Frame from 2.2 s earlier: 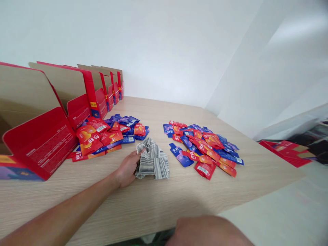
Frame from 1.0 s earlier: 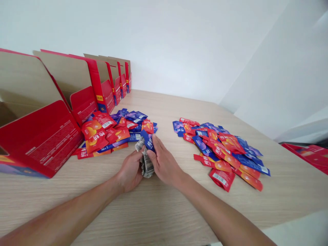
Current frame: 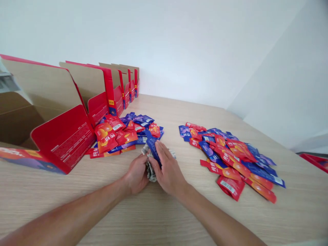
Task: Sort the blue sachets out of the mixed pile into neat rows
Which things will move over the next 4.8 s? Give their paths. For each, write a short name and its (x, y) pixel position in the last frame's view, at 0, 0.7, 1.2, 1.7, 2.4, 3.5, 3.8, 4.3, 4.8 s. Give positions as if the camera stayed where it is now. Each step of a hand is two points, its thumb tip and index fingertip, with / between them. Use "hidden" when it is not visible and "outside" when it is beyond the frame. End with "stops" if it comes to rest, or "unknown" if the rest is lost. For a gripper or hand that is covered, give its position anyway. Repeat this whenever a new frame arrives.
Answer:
grey striped cloth: (151, 169) (163, 161) (164, 162) (165, 162) (151, 164) (152, 159) (168, 165) (167, 163) (168, 160)
blue sachet: (153, 149) (171, 132) (157, 124) (162, 123) (162, 123) (162, 123) (162, 123) hidden hidden
blue sachet: (184, 131) (184, 131) (184, 131) (176, 135) (154, 145) (157, 148) (177, 126) (161, 122) (163, 124)
red sachet: (196, 126) (196, 126) (196, 126) (196, 126) (196, 126) (196, 126) (196, 126) (196, 126) (185, 124)
left hand: (154, 152)/(157, 148) (158, 150)/(161, 149) (159, 151)/(161, 151) (157, 151)/(162, 150) (150, 150)/(156, 147) (152, 150)/(156, 145) (166, 154)/(165, 161) (165, 153)/(167, 165) (164, 151)/(167, 161)
right hand: (151, 159)/(153, 143) (173, 128)/(172, 132) (164, 125)/(166, 125) unknown

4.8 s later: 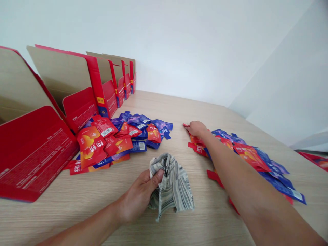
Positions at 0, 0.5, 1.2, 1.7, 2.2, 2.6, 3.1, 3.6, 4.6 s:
grey striped cloth: (172, 184) (166, 175) (147, 180) (154, 183) (147, 181) (166, 179) (167, 180) (169, 181) (146, 186)
red sachet: (188, 127) (184, 147) (149, 194) (168, 188) (145, 182) (167, 131) (153, 126) (157, 130) (157, 130)
red sachet: hidden hidden hidden hidden hidden hidden hidden (263, 187) (145, 162)
left hand: (167, 172)/(170, 182) (155, 160)/(162, 159) (148, 161)/(153, 156) (155, 165)/(159, 157) (148, 162)/(153, 156) (160, 165)/(163, 163) (162, 167)/(163, 166) (163, 167)/(165, 166) (147, 164)/(152, 159)
right hand: (186, 127)/(190, 128) (180, 128)/(174, 131) (148, 173)/(149, 153) (164, 155)/(163, 145) (154, 173)/(149, 157) (167, 123)/(167, 125) (157, 127)/(159, 126) (227, 167)/(234, 165) (146, 175)/(148, 154)

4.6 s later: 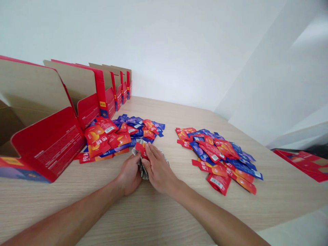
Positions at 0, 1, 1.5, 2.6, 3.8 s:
grey striped cloth: (143, 168) (145, 169) (159, 164) (162, 165) (144, 168)
red sachet: (142, 150) (148, 148) (160, 128) (142, 128) (142, 128)
red sachet: (211, 150) (211, 150) (211, 150) (209, 145) (146, 148)
left hand: (143, 152)/(147, 148) (146, 152)/(150, 148) (153, 152)/(157, 153) (159, 154)/(159, 157) (147, 152)/(150, 148)
right hand: (143, 160)/(144, 145) (147, 161)/(148, 146) (163, 124)/(163, 131) (212, 150)/(208, 145) (143, 159)/(147, 141)

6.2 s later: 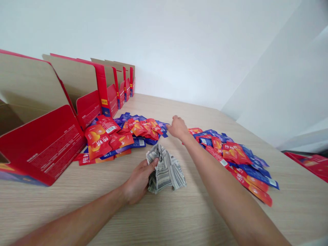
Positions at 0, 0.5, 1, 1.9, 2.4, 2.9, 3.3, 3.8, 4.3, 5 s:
grey striped cloth: (166, 170) (165, 168) (151, 168) (154, 170) (151, 167) (164, 168) (165, 169) (164, 168) (150, 174) (154, 172)
red sachet: (181, 134) (174, 133) (156, 149) (163, 160) (169, 174) (167, 151) (166, 142) stops
red sachet: (219, 158) (219, 158) (219, 158) (219, 158) (219, 158) (219, 158) (218, 154) (218, 150) (152, 157) (161, 159)
left hand: (163, 158)/(162, 162) (158, 157)/(162, 157) (153, 154)/(157, 150) (153, 155)/(159, 153) (150, 155)/(157, 153) (158, 158)/(162, 157) (158, 158)/(161, 156) (155, 157)/(161, 154) (152, 158)/(156, 155) (154, 156)/(159, 153)
right hand: (167, 125)/(172, 121) (176, 135)/(177, 136) (160, 160)/(157, 145) (165, 157)/(160, 144) (167, 166)/(158, 164) unknown

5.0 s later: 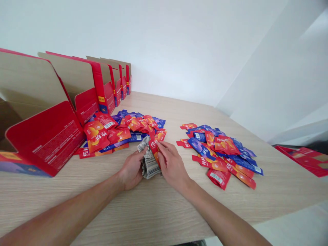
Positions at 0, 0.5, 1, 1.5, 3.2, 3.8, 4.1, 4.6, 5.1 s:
grey striped cloth: (150, 162) (150, 160) (157, 159) (158, 159) (149, 161) (145, 160) (149, 160) (156, 157) (158, 158)
red sachet: (154, 148) (165, 154) (162, 128) (159, 131) (159, 131) (159, 131) (159, 131) hidden hidden
blue sachet: (199, 147) (199, 147) (199, 147) (199, 147) (157, 152) (151, 149) (163, 156) (155, 126) (154, 127)
right hand: (158, 153)/(154, 144) (168, 156)/(168, 159) (162, 129)/(165, 129) (192, 132)/(191, 128) (163, 144)/(160, 134) (149, 161)/(149, 152) (163, 151)/(169, 164) (157, 125)/(157, 127) (192, 143)/(183, 136)

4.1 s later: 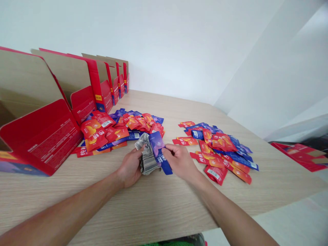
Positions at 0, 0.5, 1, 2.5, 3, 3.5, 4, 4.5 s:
grey striped cloth: (148, 157) (155, 155) (157, 155) (150, 158) (143, 156) (156, 156) stops
blue sachet: (160, 152) (153, 123) (152, 125) (152, 125) (152, 125) (152, 125) hidden hidden
red sachet: (186, 141) (186, 141) (183, 139) (163, 142) (149, 146) (168, 128) (144, 119) (146, 120)
right hand: (162, 149)/(168, 161) (156, 122)/(155, 125) (190, 141)/(181, 133) (166, 142)/(162, 134) (144, 162)/(147, 147) (168, 127)/(168, 132) (150, 123)/(150, 120) (196, 127)/(200, 125)

